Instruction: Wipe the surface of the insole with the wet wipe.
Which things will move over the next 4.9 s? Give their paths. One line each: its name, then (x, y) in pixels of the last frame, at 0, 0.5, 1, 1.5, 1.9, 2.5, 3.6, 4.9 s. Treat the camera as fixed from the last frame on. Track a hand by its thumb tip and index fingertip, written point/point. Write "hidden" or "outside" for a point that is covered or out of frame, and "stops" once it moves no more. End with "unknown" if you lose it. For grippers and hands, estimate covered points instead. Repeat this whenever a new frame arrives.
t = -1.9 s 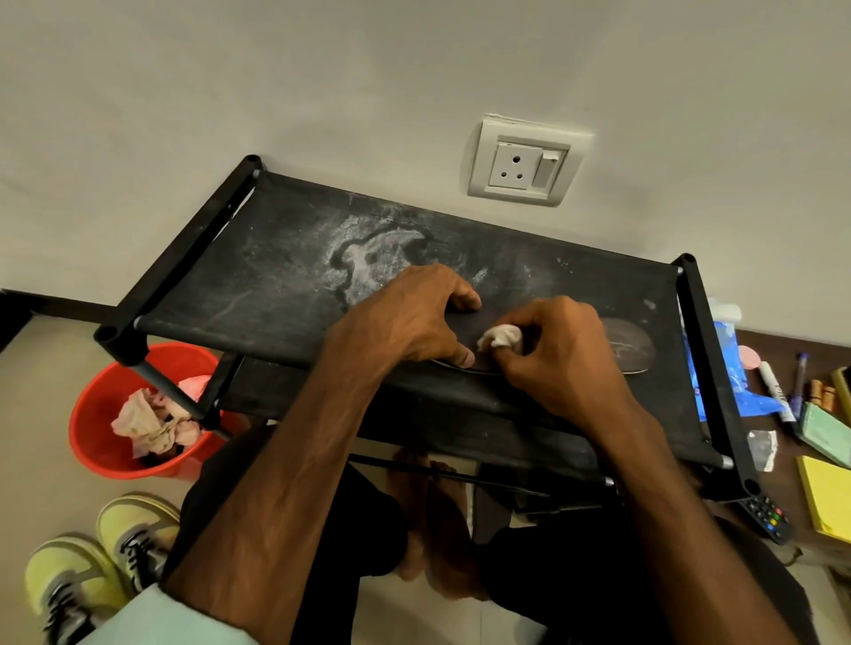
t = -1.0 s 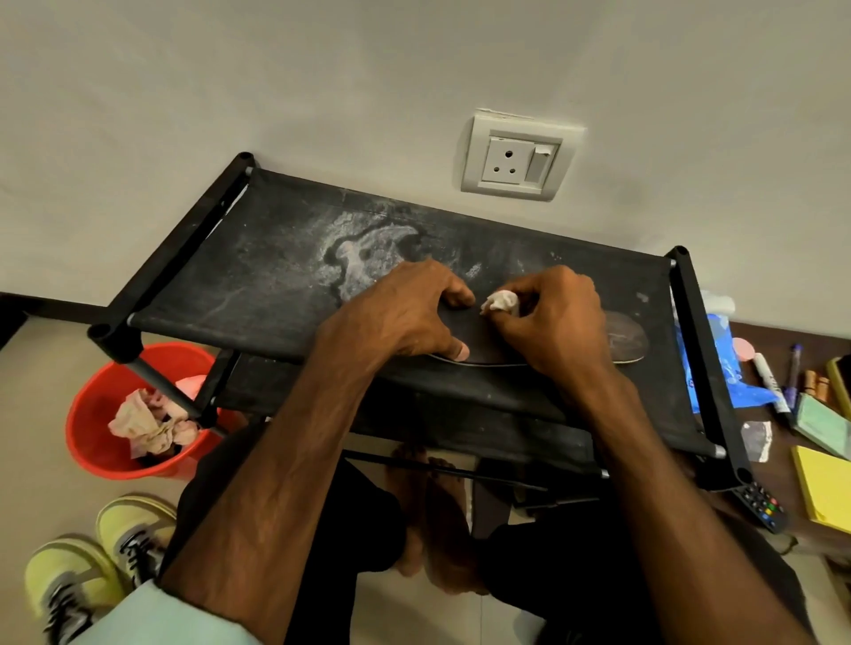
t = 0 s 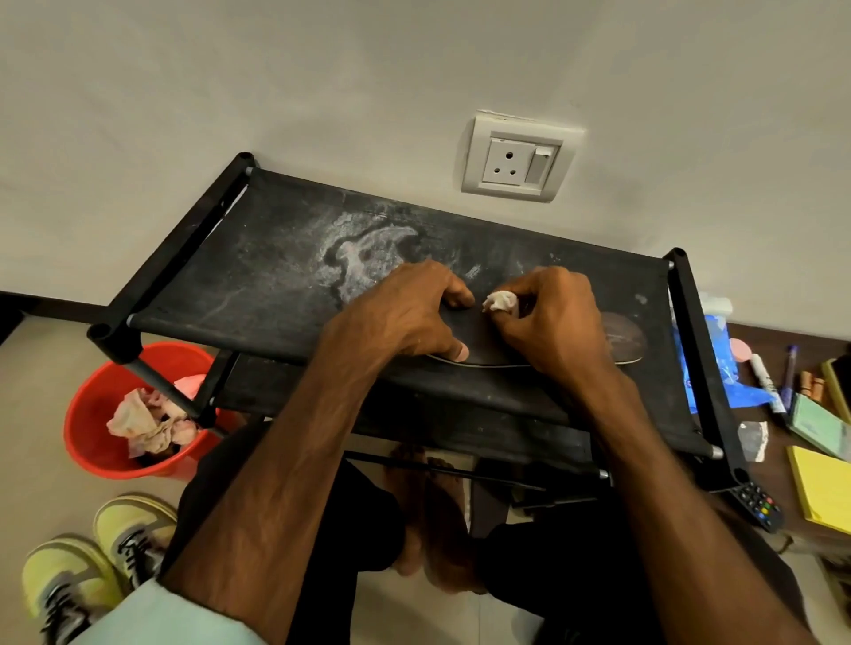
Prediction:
crumpled white wet wipe: (501, 302) (549, 324) (551, 306) (513, 305) (507, 301) (521, 338) (503, 310) (520, 335)
left hand: (470, 350)/(477, 292) (477, 345)/(477, 295) (516, 370)/(490, 291) (502, 362)/(481, 294) stops
right hand: (496, 305)/(491, 300) (532, 330)/(525, 324) (535, 306)/(533, 300) (512, 310)/(498, 302) (500, 304)/(493, 296) (510, 345)/(501, 340) (499, 314)/(485, 304) (510, 341)/(499, 339)

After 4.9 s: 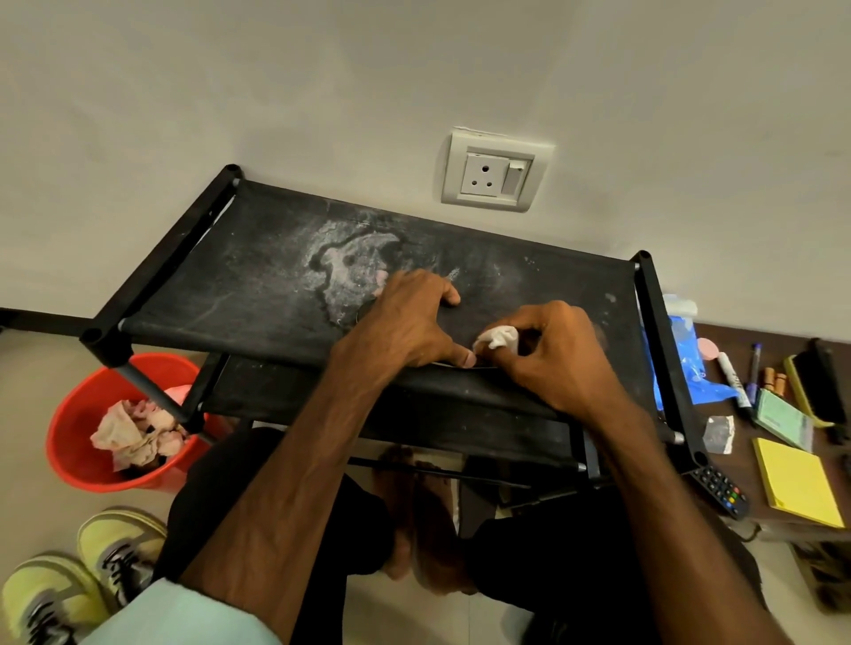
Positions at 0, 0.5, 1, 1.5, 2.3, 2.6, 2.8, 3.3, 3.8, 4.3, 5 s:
crumpled white wet wipe: (497, 339) (511, 356) (513, 348) (499, 320) (557, 308) (524, 310) (511, 307) (505, 313) (507, 324) (516, 314) (517, 335)
left hand: (478, 364)/(455, 297) (480, 365)/(458, 301) (480, 367)/(460, 302) (478, 366)/(458, 300) (490, 369)/(478, 298) (492, 368)/(476, 297) (492, 366)/(475, 296) stops
right hand: (489, 346)/(478, 343) (498, 365)/(490, 359) (502, 353)/(496, 345) (493, 320)/(487, 315) (537, 303)/(540, 300) (510, 310)/(507, 305) (505, 307)/(496, 306) (502, 318)/(489, 310) (502, 331)/(488, 323) (508, 319)/(496, 311) (512, 344)/(497, 337)

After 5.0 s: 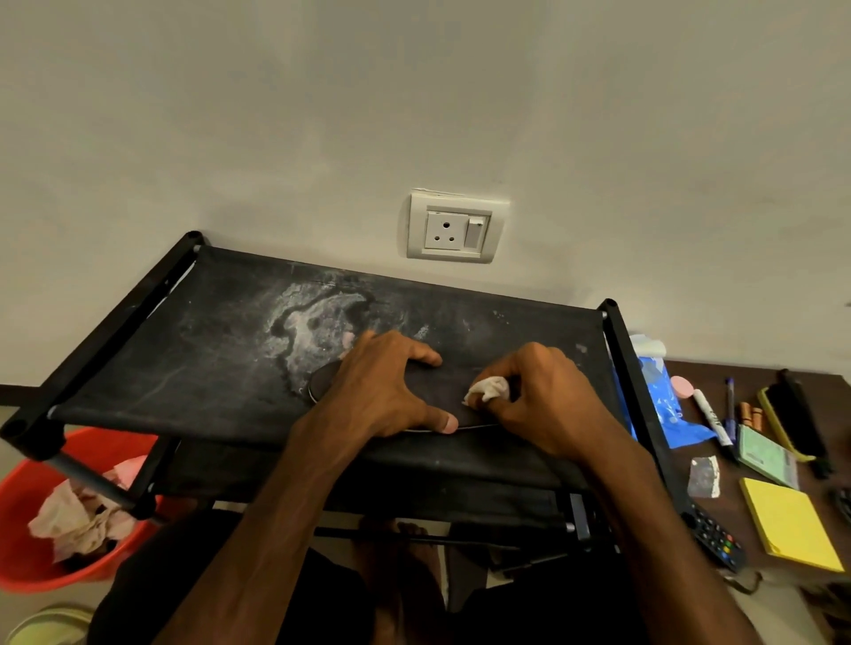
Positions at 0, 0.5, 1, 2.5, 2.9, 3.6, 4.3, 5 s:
crumpled white wet wipe: (488, 390) (484, 380) (489, 402) (532, 348) (478, 359) (509, 369) (501, 367) (491, 370)
left hand: (459, 423)/(439, 355) (459, 425)/(441, 356) (463, 430)/(444, 356) (463, 418)/(450, 343) (469, 420)/(462, 357) stops
right hand: (484, 399)/(468, 393) (477, 389)/(467, 383) (483, 413)/(467, 408) (512, 349)/(512, 341) (484, 364)/(453, 361) (514, 376)/(486, 370) (504, 377)/(481, 371) (492, 380)/(473, 373)

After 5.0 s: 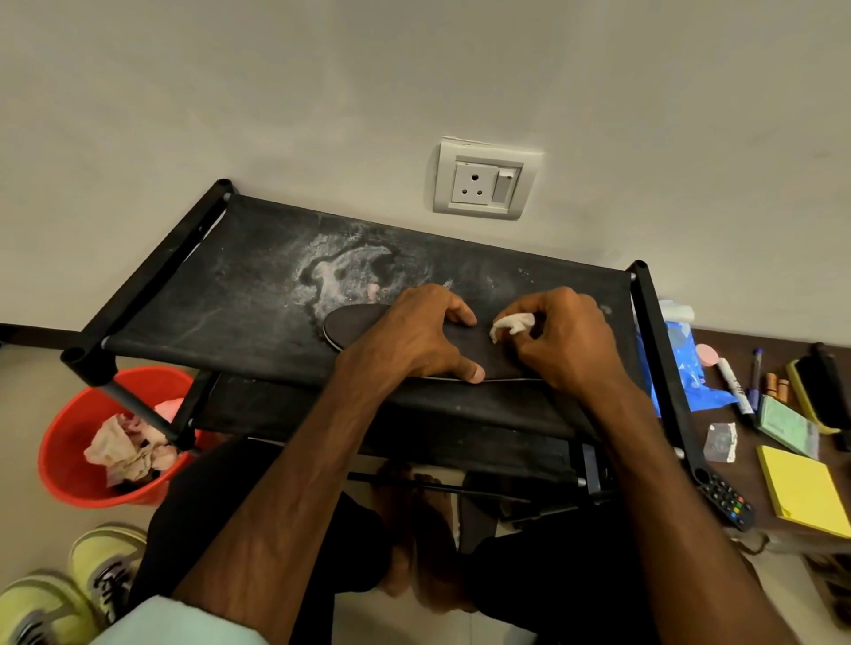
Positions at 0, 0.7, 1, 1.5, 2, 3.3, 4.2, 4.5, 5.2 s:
crumpled white wet wipe: (513, 324) (505, 323) (504, 352) (518, 319) (582, 297) (562, 325) (540, 356) (541, 364) (534, 370)
left hand: (486, 371)/(480, 315) (488, 373)/(482, 316) (488, 373)/(484, 317) (486, 371)/(482, 316) (490, 373)/(484, 315) (499, 373)/(479, 310) stops
right hand: (513, 334)/(495, 326) (499, 332)/(485, 322) (493, 366)/(481, 359) (515, 322)/(502, 314) (562, 288)/(567, 282) (569, 335)/(543, 329) (536, 366)/(517, 361) (541, 376)/(521, 373) (538, 380)/(518, 379)

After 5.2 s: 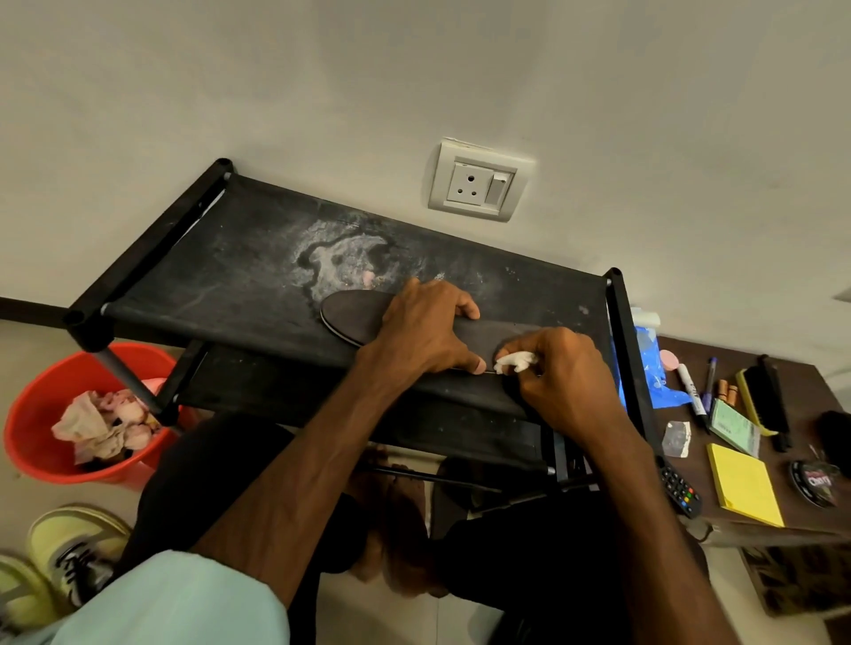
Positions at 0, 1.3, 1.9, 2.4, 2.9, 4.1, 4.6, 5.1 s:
crumpled white wet wipe: (516, 360) (530, 305) (577, 317) (525, 339) (525, 321) (522, 355) (569, 311) (577, 323)
left hand: (485, 366)/(476, 314) (487, 364)/(477, 312) (515, 372)/(499, 313) (509, 370)/(497, 314) (512, 371)/(505, 316) (514, 372)/(506, 311) (511, 369)/(503, 311) (533, 361)/(518, 308)
right hand: (519, 370)/(501, 368) (526, 309)/(514, 298) (563, 313)/(565, 304) (525, 343)/(519, 338) (528, 324)/(518, 316) (522, 358)/(506, 353) (566, 310)/(553, 304) (570, 328)/(563, 316)

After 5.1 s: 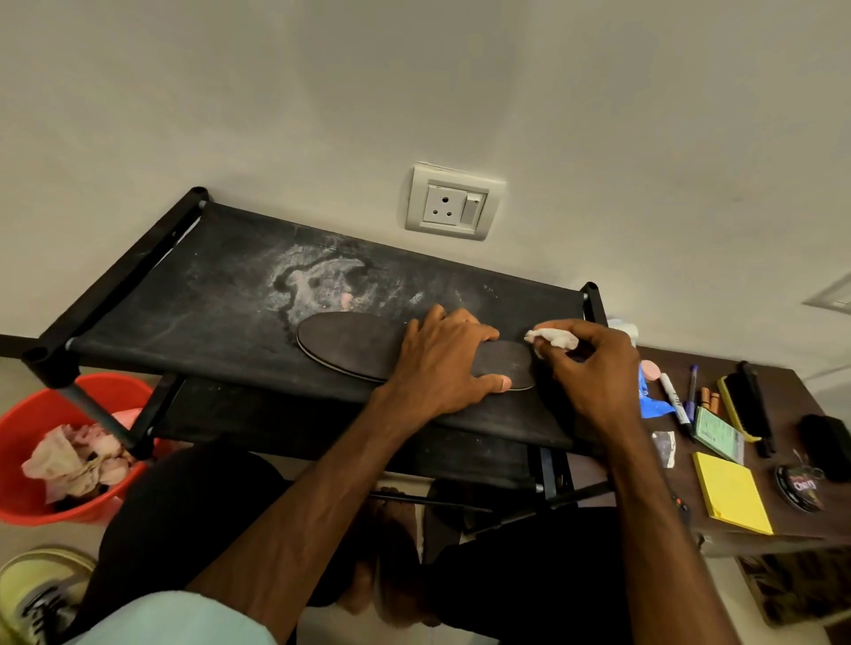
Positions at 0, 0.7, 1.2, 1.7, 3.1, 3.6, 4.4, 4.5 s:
crumpled white wet wipe: (553, 338) (545, 377) (541, 342) (533, 373) (518, 363) (524, 332) (537, 344) (538, 352)
right hand: (548, 343)/(540, 331) (533, 378)/(535, 377) (547, 341)/(537, 338) (532, 374)/(526, 371) (518, 365)/(506, 359) (529, 331)/(518, 325) (533, 344)/(522, 338) (540, 356)/(523, 348)

